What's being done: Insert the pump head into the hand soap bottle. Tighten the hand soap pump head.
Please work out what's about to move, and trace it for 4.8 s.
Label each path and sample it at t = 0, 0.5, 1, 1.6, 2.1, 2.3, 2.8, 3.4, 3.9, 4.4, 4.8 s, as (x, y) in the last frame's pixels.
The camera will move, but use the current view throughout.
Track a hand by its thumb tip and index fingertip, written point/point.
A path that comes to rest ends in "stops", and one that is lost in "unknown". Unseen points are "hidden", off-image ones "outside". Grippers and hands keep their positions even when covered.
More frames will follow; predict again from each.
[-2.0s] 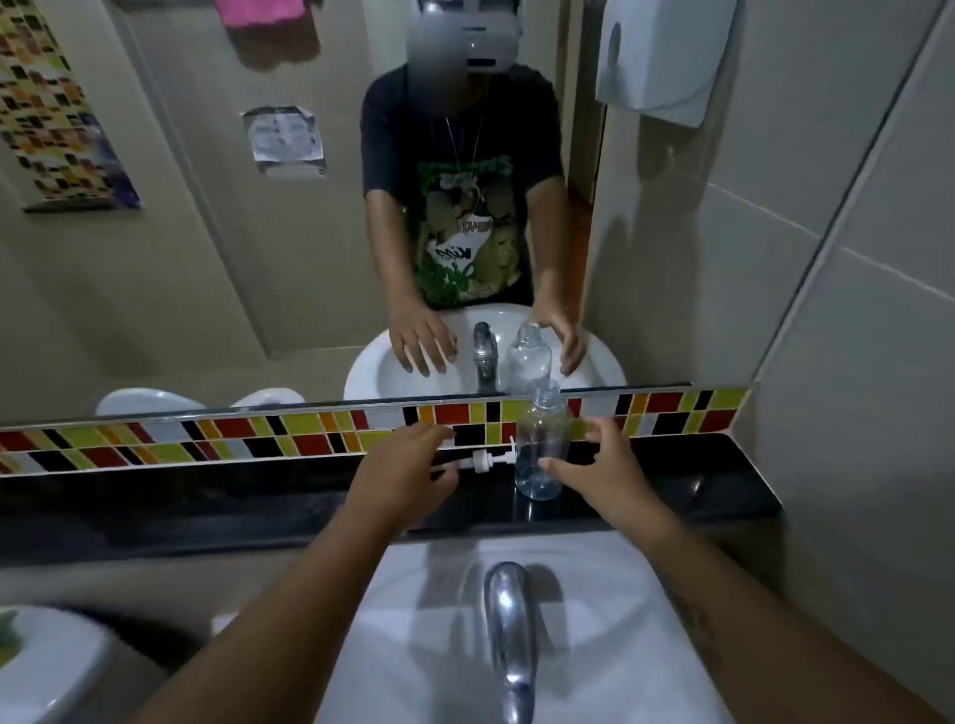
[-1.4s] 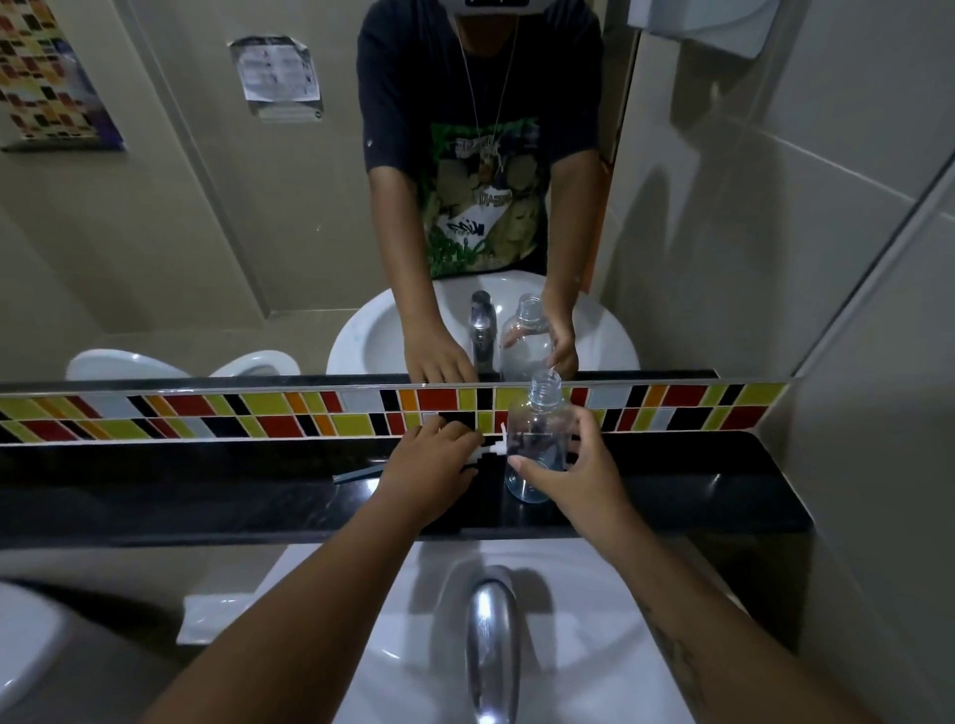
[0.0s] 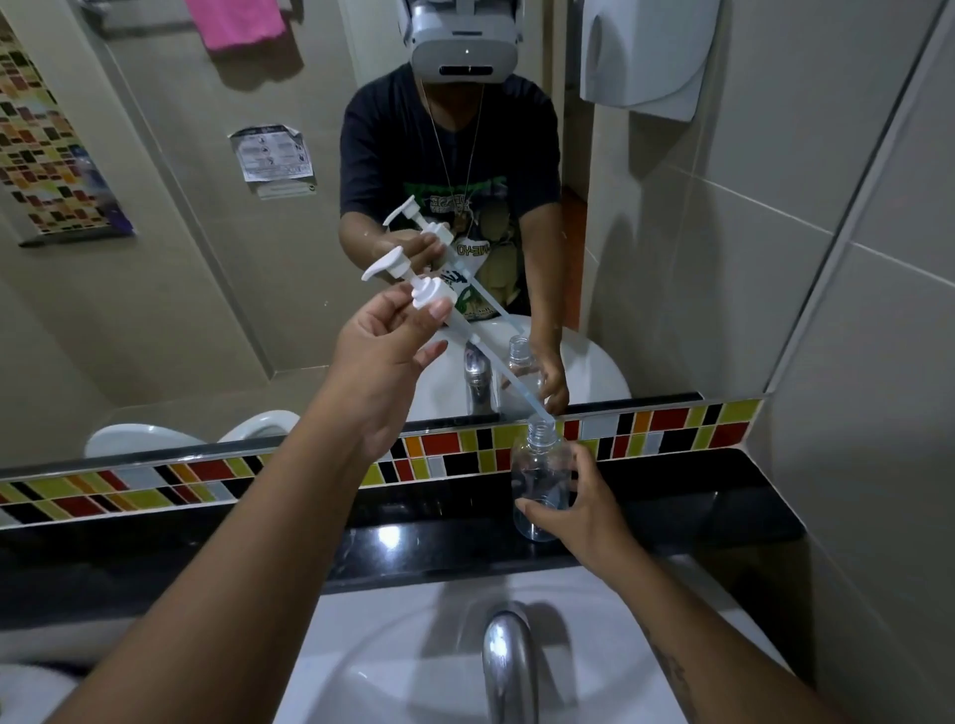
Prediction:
white soap pump head with tube: (433, 294) (426, 282) (497, 331) (541, 404) (540, 416) stops
left hand: (446, 305)/(437, 289) (438, 296)/(436, 278) (511, 353)/(508, 327) (552, 422)/(553, 399) (551, 439)/(546, 412) (548, 437)/(546, 411) (554, 469)/(545, 424) stops
right hand: (519, 506)/(547, 453) (520, 508)/(547, 451) (524, 510)/(544, 454) (517, 506)/(546, 449) (517, 505)/(546, 450) (519, 506)/(548, 451) (539, 512)/(573, 433) (532, 426)/(534, 399) (535, 427)/(532, 383) (531, 423)/(525, 387) (544, 426)/(549, 400)

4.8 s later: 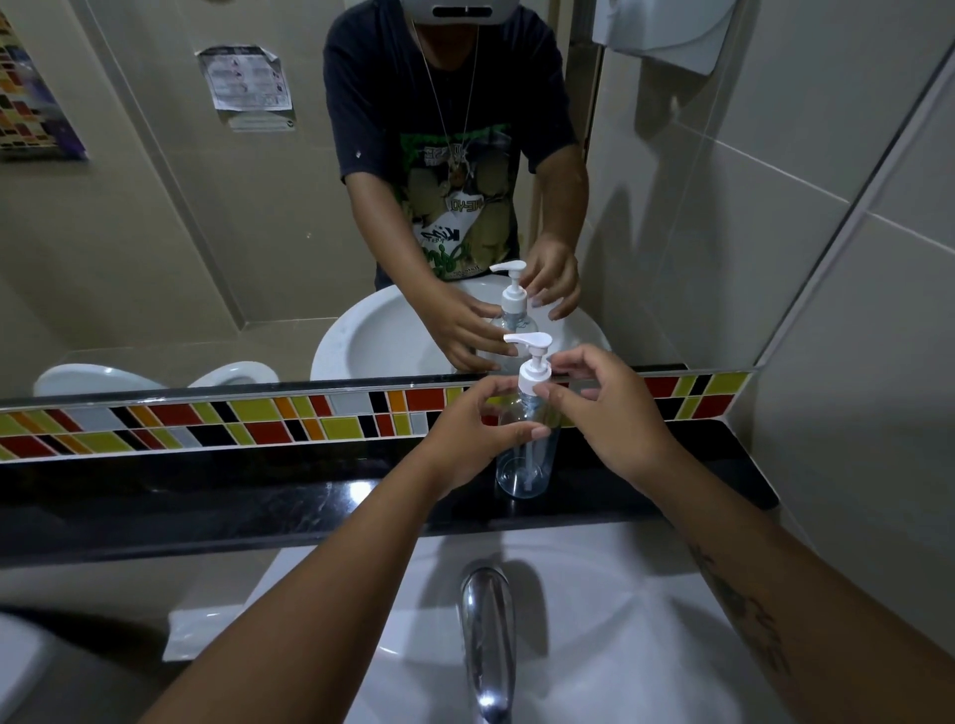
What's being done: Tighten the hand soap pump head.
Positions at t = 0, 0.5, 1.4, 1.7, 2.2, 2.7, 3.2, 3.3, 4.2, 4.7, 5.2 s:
right hand: (539, 384)/(544, 358) (540, 388)/(544, 362) (537, 380)/(523, 350) (529, 380)/(531, 361) (527, 385)/(528, 366) (521, 386)/(524, 368) (522, 388)/(518, 355) (528, 387)/(519, 359) (527, 382)/(520, 363) (527, 380)/(525, 354) (516, 384)/(539, 319)

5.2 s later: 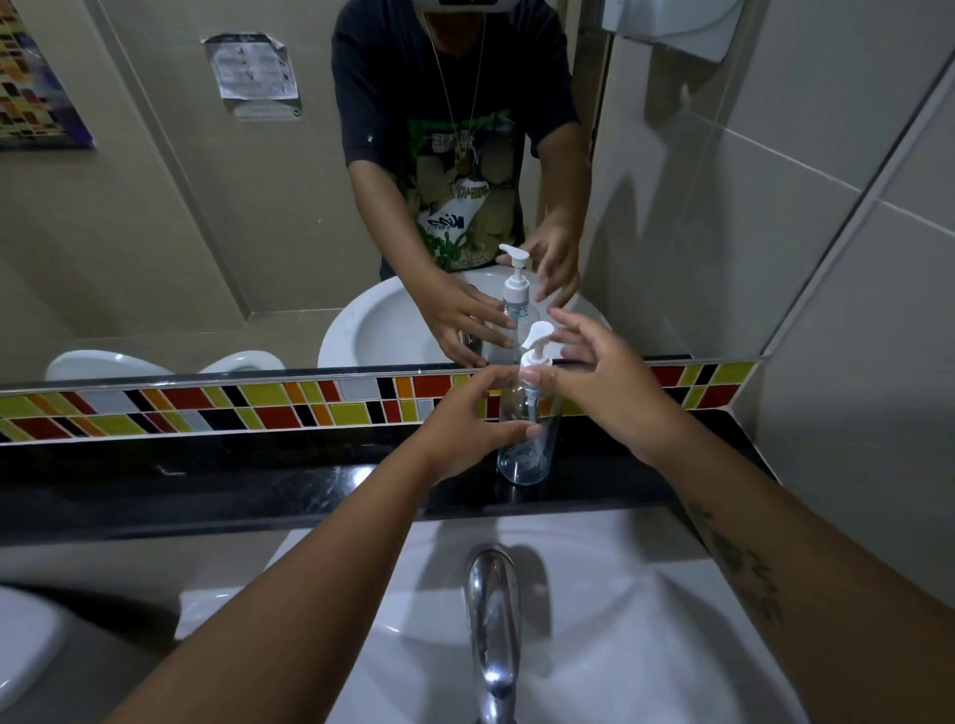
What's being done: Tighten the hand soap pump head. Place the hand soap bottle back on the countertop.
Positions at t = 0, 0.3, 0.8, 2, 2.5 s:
clear plastic soap bottle: (528, 433) (526, 434) (527, 432) (494, 427) (464, 412)
white soap pump head with tube: (534, 364) (534, 365) (536, 364) (501, 362) (466, 348)
left hand: (539, 424)/(527, 371) (537, 425)/(527, 374) (535, 423)/(526, 375) (489, 448)/(485, 400) (457, 434)/(451, 389)
right hand: (524, 369)/(547, 306) (547, 350)/(519, 320) (552, 337)/(523, 336) (494, 452)/(508, 402) (466, 441)/(482, 392)

